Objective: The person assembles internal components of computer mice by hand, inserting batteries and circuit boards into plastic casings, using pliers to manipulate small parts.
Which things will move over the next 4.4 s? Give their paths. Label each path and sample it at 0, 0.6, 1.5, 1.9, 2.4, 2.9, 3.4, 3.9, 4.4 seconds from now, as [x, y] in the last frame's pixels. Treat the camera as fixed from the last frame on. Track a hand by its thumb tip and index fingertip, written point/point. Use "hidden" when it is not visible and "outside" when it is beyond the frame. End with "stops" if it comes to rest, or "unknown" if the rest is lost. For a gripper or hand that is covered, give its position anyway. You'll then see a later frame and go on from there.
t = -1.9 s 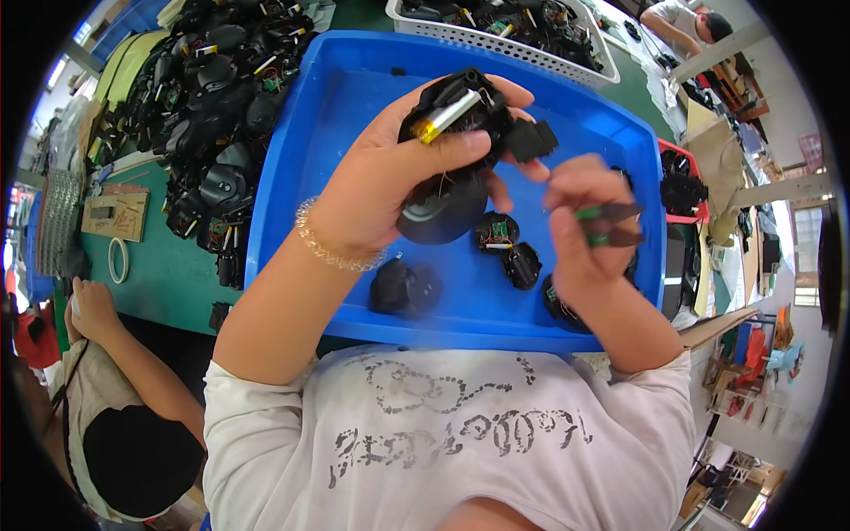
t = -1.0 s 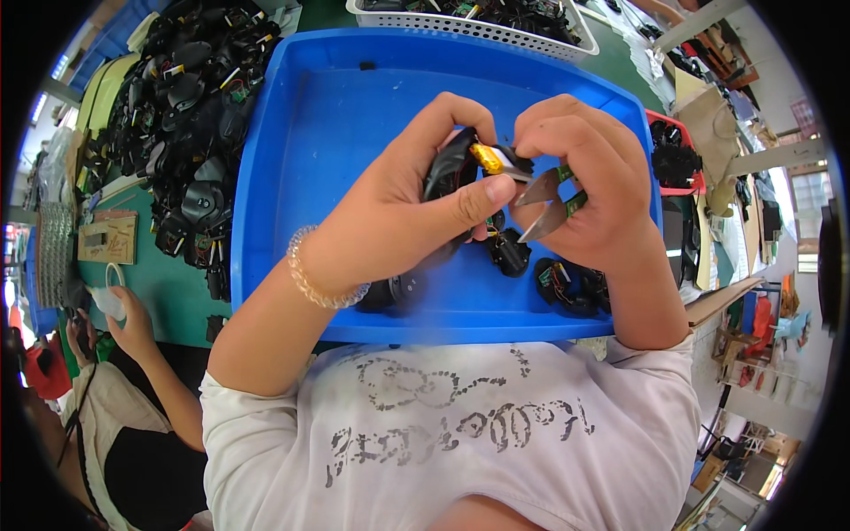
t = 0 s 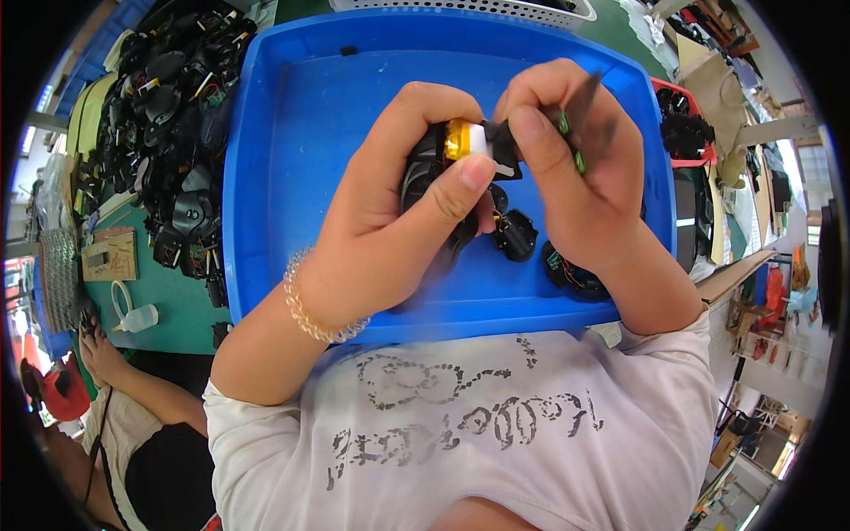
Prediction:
green-handled snips: [574, 126] [552, 113] [557, 113] [548, 101] [544, 128] [539, 133] [538, 130] [538, 133] [544, 144]
open black mouse with battery: [445, 183] [444, 178] [434, 170] [404, 155] [430, 163] [433, 169] [431, 169] [433, 176] [435, 180]
left hand: [486, 163]/[484, 123] [485, 180]/[476, 132] [478, 170]/[475, 122] [445, 119]/[439, 87] [478, 154]/[471, 112] [481, 172]/[474, 127] [479, 162]/[475, 122] [470, 153]/[476, 117] [446, 144]/[471, 106]
right hand: [511, 128]/[509, 125] [510, 85]/[499, 109] [517, 81]/[509, 129] [545, 94]/[515, 96] [525, 146]/[542, 128] [518, 150]/[537, 142] [510, 144]/[539, 136] [517, 147]/[528, 145] [570, 133]/[555, 154]

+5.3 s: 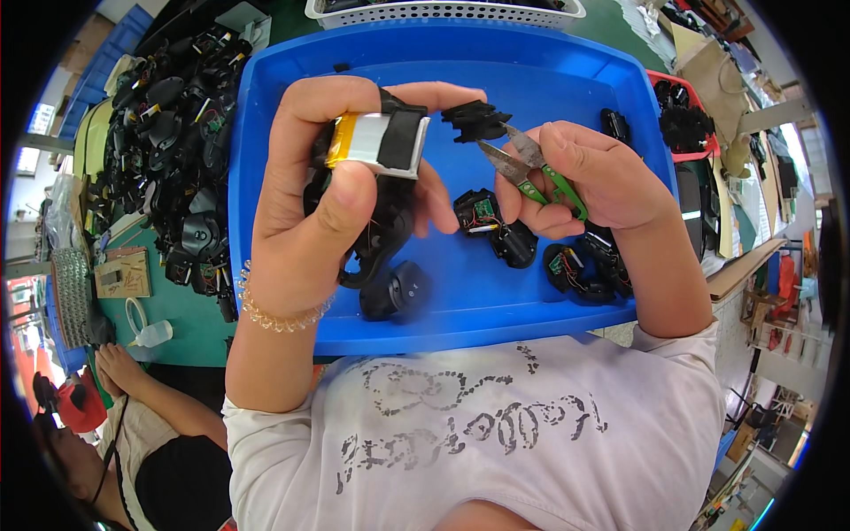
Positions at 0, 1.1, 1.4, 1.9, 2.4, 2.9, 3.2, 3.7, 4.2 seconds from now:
green-handled snips: [539, 175] [576, 163] [563, 179] [571, 223] [532, 212] [534, 147] [495, 190] outside outside
open black mouse with battery: [369, 189] [435, 210] [426, 196] [426, 232] [441, 246] [435, 235] [439, 241] outside hidden
wad of black tape scraps: [475, 121] hidden hidden hidden hidden [509, 211] [446, 159] [364, 102] [384, 115]
left hand: [344, 171]/[392, 85] [483, 213]/[481, 166] [480, 178]/[470, 151] [383, 103]/[490, 144] [422, 121]/[509, 190] [416, 122]/[493, 179] [424, 131]/[488, 150] [306, 96]/[348, 95] [330, 101]/[370, 98]
right hand: [547, 120]/[517, 221] [512, 177]/[503, 149] [500, 174]/[498, 146] [504, 183]/[503, 163] [496, 192]/[491, 180] [491, 190]/[473, 144] [487, 195]/[456, 161] outside outside

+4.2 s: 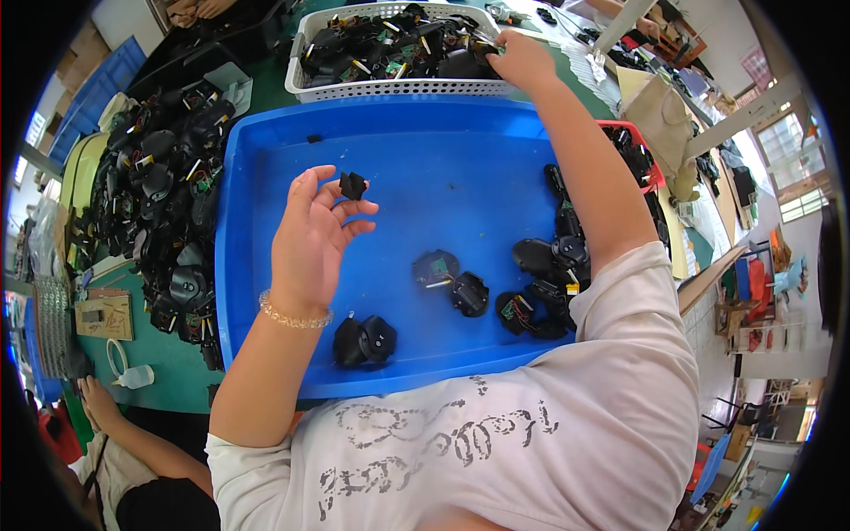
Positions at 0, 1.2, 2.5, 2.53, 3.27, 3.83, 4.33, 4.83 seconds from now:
green-handled snips: [497, 45] [473, 234] [493, 212] [487, 220] [508, 213] [498, 225] [495, 262] [530, 227]
open black mouse with battery: [453, 281] [412, 236] [435, 256] [436, 259] [441, 238] [420, 261] [423, 279] [426, 289]
wad of black tape scraps: [352, 186] hidden hidden hidden hidden [455, 202] [461, 221] [467, 240]
left hand: [308, 173]/[340, 171] [352, 175]/[398, 165] [431, 244]/[440, 236] [429, 245]/[439, 236] [425, 237]/[430, 204] [422, 247]/[439, 184] [421, 254]/[445, 201] [442, 277]/[450, 215]
right hand: [492, 57]/[500, 41] [441, 234]/[418, 221] [468, 212]/[463, 193] [468, 220]/[462, 203] [459, 210]/[477, 210] [446, 234]/[464, 203] [438, 262]/[435, 236] [496, 221]/[481, 191]

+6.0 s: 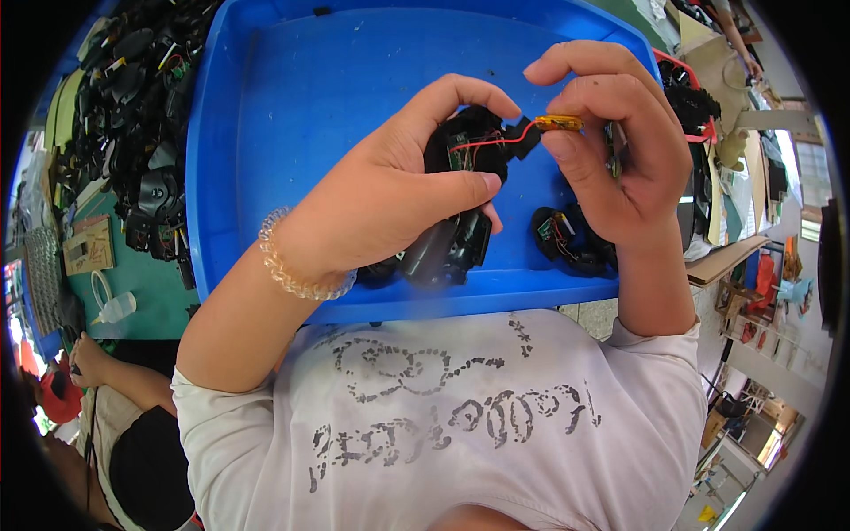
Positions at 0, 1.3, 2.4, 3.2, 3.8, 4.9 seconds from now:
green-handled snips: [615, 149] [569, 158] [568, 166] [547, 199] [525, 205] hidden
open black mouse with battery: [458, 192] [454, 232] [454, 229] [452, 239] [447, 243] outside
wad of black tape scraps: [522, 138] hidden [540, 213] hidden hidden [642, 32]
left hand: [503, 187]/[510, 117] [483, 221]/[517, 163] [477, 217]/[501, 139] [472, 233]/[506, 142] [476, 228]/[505, 154] [589, 206]/outside
right hand: [538, 123]/[547, 91] [510, 155]/[505, 140] [516, 186]/[515, 156] [528, 192]/[524, 168] [520, 201]/[510, 180] outside

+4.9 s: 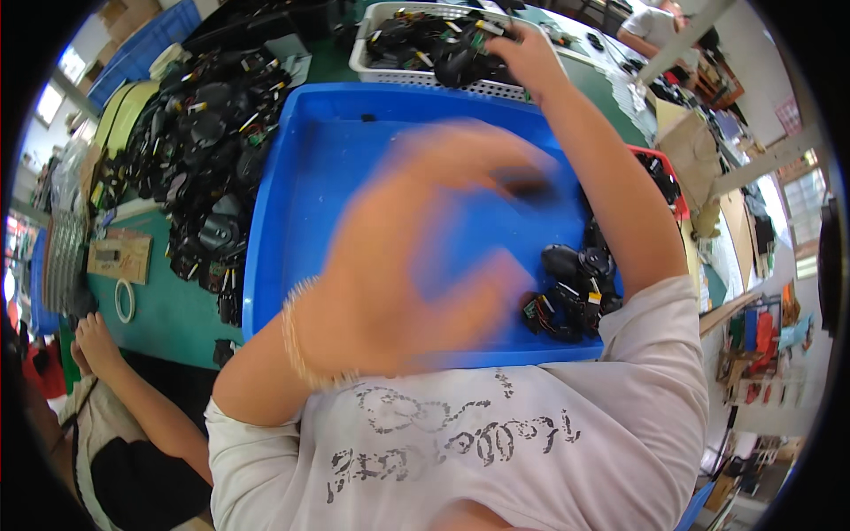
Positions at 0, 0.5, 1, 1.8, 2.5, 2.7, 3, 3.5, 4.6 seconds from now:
green-handled snips: hidden hidden hidden [402, 290] [504, 337] [524, 324] [586, 220] [553, 246] hidden
open black mouse with battery: [467, 56] [418, 2] hidden hidden hidden hidden hidden hidden hidden
open black mouse with battery: hidden [385, 314] [385, 314] [384, 321] [470, 269] [486, 254] [482, 244] [493, 285] [447, 248]
wad of black tape scraps: [529, 189] [437, 180] [344, 178] [553, 433] [505, 233] [513, 220] [514, 234] [527, 293] [467, 168]
left hand: [513, 264]/[517, 152] [634, 398]/[643, 321] [377, 255]/[347, 203] [510, 475]/[530, 460] [425, 198]/[487, 207] [463, 186]/[493, 193] [459, 195]/[499, 210] [475, 214]/[523, 257] [395, 170]/[447, 155]
right hand: [485, 42]/[490, 33] outside outside [410, 321]/[383, 287] [482, 306]/[483, 303] [489, 307]/[495, 305] [543, 234]/[543, 192] [525, 264]/[503, 238] [477, 325]/[484, 293]

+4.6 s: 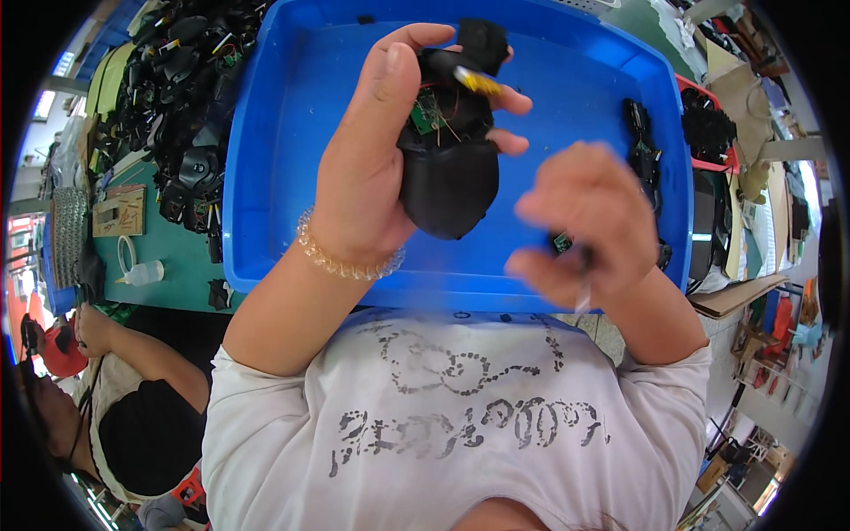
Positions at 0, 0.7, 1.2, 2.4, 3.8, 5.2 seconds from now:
green-handled snips: hidden [623, 170] [600, 161] [611, 204] [612, 199] [621, 170]
open black mouse with battery: [449, 146] [508, 181] [476, 172] [490, 160] [513, 182] [491, 225]
wad of black tape scraps: [482, 44] [544, 105] [519, 103] hidden hidden hidden
left hand: [372, 44]/[455, 31] [518, 128]/[530, 107] [520, 173]/[520, 125] [537, 178]/[532, 131] [551, 192]/[554, 175] [532, 147]/[548, 164]
right hand: [494, 262]/[505, 219] [556, 155]/[569, 118] [557, 154]/[539, 119] [558, 155]/[572, 136] [558, 193]/[569, 169] [573, 185]/[568, 158]

